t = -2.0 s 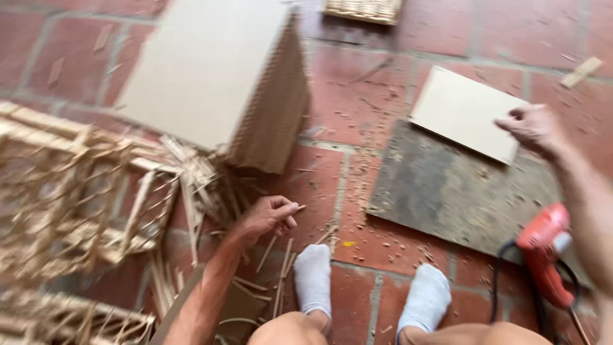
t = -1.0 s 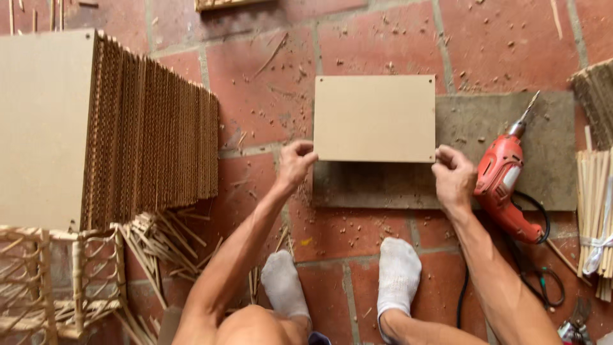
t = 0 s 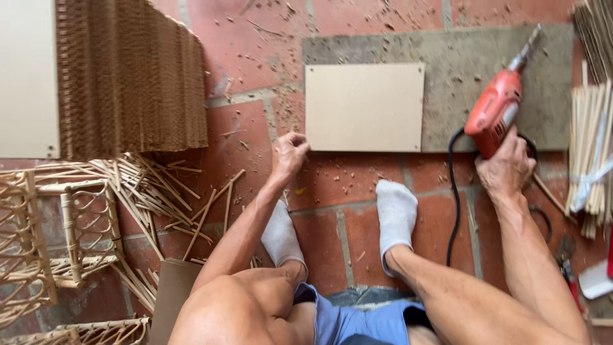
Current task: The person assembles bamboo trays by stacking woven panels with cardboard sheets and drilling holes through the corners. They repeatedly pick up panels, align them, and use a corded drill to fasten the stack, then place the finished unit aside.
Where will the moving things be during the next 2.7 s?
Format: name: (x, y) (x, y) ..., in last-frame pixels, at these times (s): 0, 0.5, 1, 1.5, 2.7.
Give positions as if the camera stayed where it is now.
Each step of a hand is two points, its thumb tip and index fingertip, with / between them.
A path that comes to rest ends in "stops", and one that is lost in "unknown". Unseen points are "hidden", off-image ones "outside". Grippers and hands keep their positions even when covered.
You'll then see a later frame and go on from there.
red corded drill: (495, 107) (507, 104) (340, 113) (336, 123) (343, 126)
left hand: (307, 144)/(306, 139) (340, 132)/(331, 103) (314, 126)/(313, 98) (311, 137)/(314, 114) (312, 140)/(317, 113)
right hand: (480, 151)/(513, 119) (521, 171)/(531, 133) (338, 166)/(339, 121) (338, 173)/(344, 133) (345, 173)/(337, 124)

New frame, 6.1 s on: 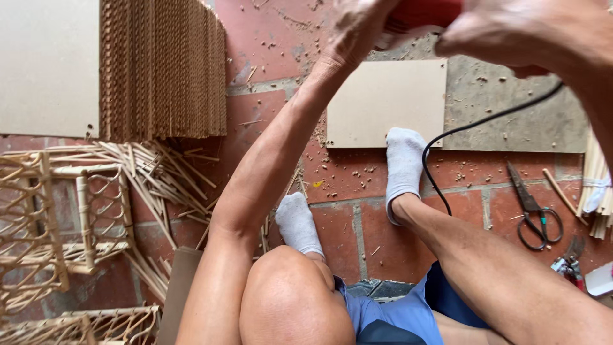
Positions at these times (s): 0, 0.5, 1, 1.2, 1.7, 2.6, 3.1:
red corded drill: (421, 13) (539, 28) (518, 39) (518, 36) (544, 134) (517, 153) (501, 156)
right hand: (465, 48)/(490, 43) (545, 62)/(564, 49) (531, 72)/(560, 71) (539, 72)/(564, 64) (569, 190)/(596, 149) (539, 204)/(561, 176) (529, 200)/(546, 171)

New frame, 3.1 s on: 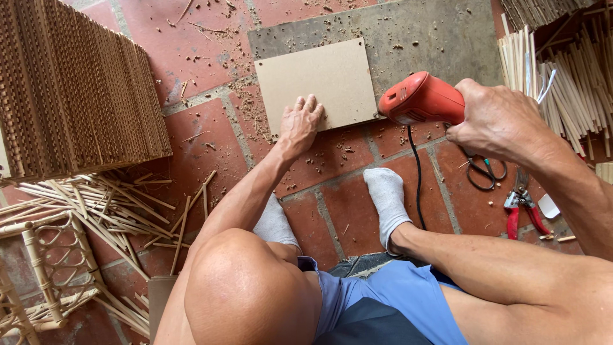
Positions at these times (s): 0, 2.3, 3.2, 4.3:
beige panel with corner holes: (316, 87) outside outside hidden
red corded drill: (423, 100) (446, 60) (492, 78) (520, 58)
left hand: (304, 116)/(320, 101) outside (204, 93)/(209, 103) outside
right hand: (456, 132)/(464, 103) (452, 30)/(446, 37) (474, 99)/(468, 118) outside

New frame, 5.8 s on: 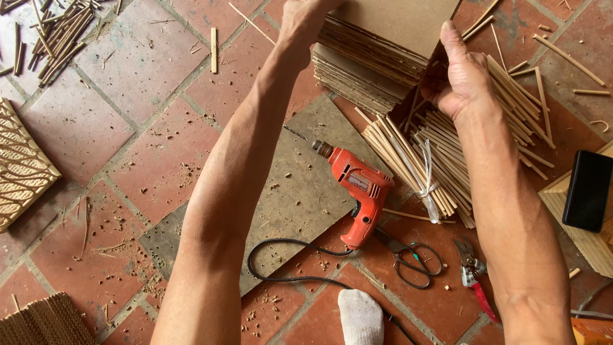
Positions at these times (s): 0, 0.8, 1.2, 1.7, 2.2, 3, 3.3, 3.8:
thick bundle of cardboard sheets: (388, 24) (369, 58) (362, 66) (356, 47) (301, 125) (214, 223) (216, 218) (204, 220)
left hand: outside/(329, 9) (300, 80)/(292, 91) (309, 79)/(319, 89) (287, 62)/(302, 63) (234, 157)/(251, 150) (189, 278)/(174, 261) (198, 277)/(187, 259) (186, 281)/(168, 259)
right hand: (445, 27)/(474, 52) (363, 114)/(365, 109) (359, 136)/(355, 130) (390, 126)/(384, 124) (430, 106)/(365, 113) (257, 214)/(243, 200) (276, 230)/(269, 217) (321, 230)/(321, 221)

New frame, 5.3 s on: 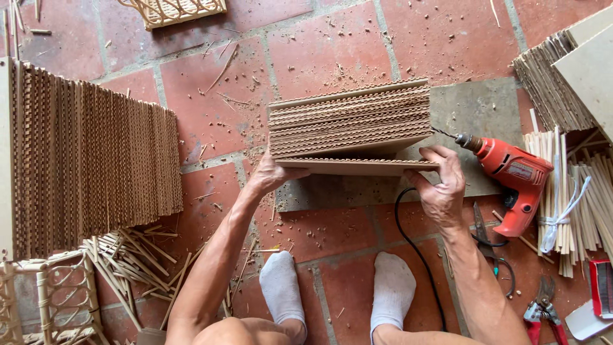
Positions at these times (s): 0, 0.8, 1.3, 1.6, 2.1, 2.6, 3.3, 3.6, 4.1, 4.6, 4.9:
thick bundle of cardboard sheets: (350, 123) (349, 121) (349, 119) (341, 120) (338, 126) (348, 124) (353, 144) (357, 146) (361, 150) stops
thin bunch of cardboard sheets: (358, 166) (357, 166) (355, 166) (374, 168) outside outside hidden hidden hidden hidden hidden
left hand: (309, 173)/(288, 135) (307, 175)/(300, 148) (306, 176)/(301, 152) (299, 179)/(302, 168) (299, 163)/(299, 150) (298, 162)/(296, 148) (296, 176)/(285, 141) (300, 178)/(288, 143) (302, 186)/(286, 143) stops
right hand: (407, 172)/(427, 146) (403, 175)/(422, 141) (403, 177)/(415, 156) (434, 178)/(436, 161) outside (401, 156)/(430, 102) (405, 157)/(398, 142) (393, 170)/(395, 150) (449, 138)/(463, 113) (337, 122)/(346, 54) (342, 147)/(350, 99)

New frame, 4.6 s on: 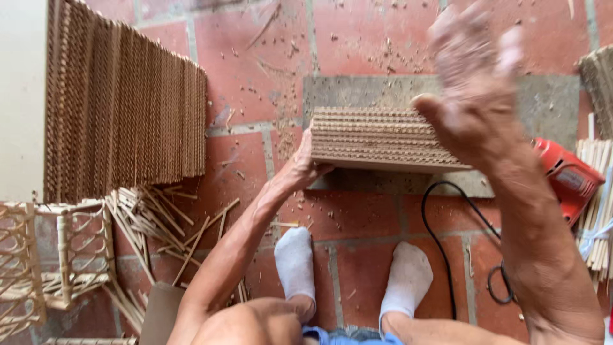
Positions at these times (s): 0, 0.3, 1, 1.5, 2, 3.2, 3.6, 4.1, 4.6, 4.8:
thick bundle of cardboard sheets: (395, 140) (401, 138) (397, 140) (400, 142) (402, 142) (368, 144) stops
left hand: (333, 166)/(323, 123) (334, 168)/(320, 119) (331, 175)/(330, 139) (329, 166)/(330, 140) (324, 169)/(319, 127) (308, 156)/(311, 146) (309, 154)/(307, 151) (313, 155)/(310, 155) stops
right hand: (406, 103)/(425, 24) (389, 132)/(406, 79) (438, 182)/(441, 150) (444, 175)/(449, 141) (442, 170)/(446, 144) (421, 150)/(420, 138) (415, 151)/(417, 145) stops

